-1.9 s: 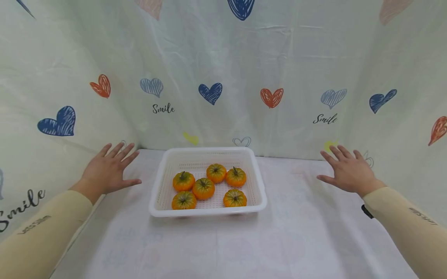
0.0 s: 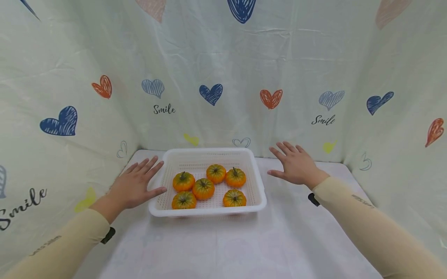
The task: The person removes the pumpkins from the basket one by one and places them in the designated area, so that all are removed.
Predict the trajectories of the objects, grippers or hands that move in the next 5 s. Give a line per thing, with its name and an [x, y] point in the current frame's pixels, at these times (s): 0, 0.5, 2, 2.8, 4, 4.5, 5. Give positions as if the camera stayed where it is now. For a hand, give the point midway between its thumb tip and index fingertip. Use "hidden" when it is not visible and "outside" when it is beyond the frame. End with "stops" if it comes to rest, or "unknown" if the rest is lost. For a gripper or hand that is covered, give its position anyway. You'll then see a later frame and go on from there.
right hand: [270, 162] [258, 162] [212, 162] [211, 170] [210, 179] [209, 176] [209, 170]

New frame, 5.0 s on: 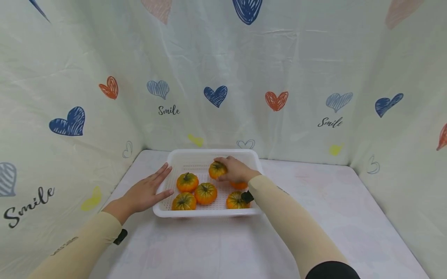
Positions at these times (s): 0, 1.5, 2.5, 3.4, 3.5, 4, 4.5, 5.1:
small orange pumpkin: [218, 170] [234, 158] [278, 152] [277, 172] stops
right hand: [213, 171] [228, 157] [275, 151] [275, 171] [274, 172] stops

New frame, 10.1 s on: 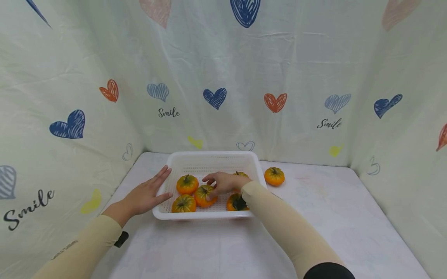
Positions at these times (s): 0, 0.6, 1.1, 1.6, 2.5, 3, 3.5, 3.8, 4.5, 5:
small orange pumpkin: [205, 196] [206, 193] [206, 193] [207, 187] [207, 181] [209, 177] [208, 175] [209, 173] [211, 168] [217, 162]
right hand: [201, 192] [202, 192] [203, 193] [203, 188] [201, 180] [202, 176] [202, 174] [203, 172] [206, 167] [212, 161]

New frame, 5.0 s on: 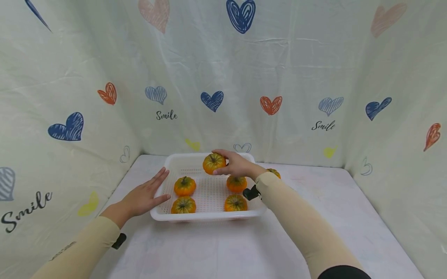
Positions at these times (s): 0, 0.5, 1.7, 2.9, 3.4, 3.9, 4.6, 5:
small orange pumpkin: [214, 164] [224, 159] [269, 152] [291, 166] [295, 172] [295, 176] [291, 178] [292, 179]
right hand: [209, 162] [220, 157] [267, 151] [290, 165] [295, 171] [295, 175] stops

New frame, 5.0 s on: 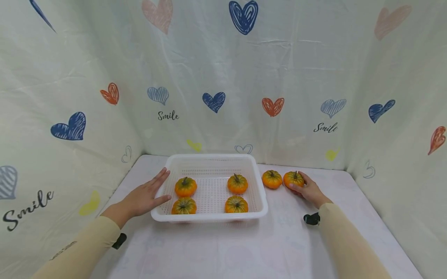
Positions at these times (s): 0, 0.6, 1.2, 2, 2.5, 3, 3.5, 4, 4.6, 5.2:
small orange pumpkin: [237, 184] [237, 184] [237, 184] [237, 184] [237, 184] [237, 184] [237, 184] [237, 184] [227, 185] [223, 185]
right hand: [294, 179] [295, 180] [295, 181] [305, 183] [301, 154] [253, 138] [223, 153] [223, 164] [219, 172] [219, 180]

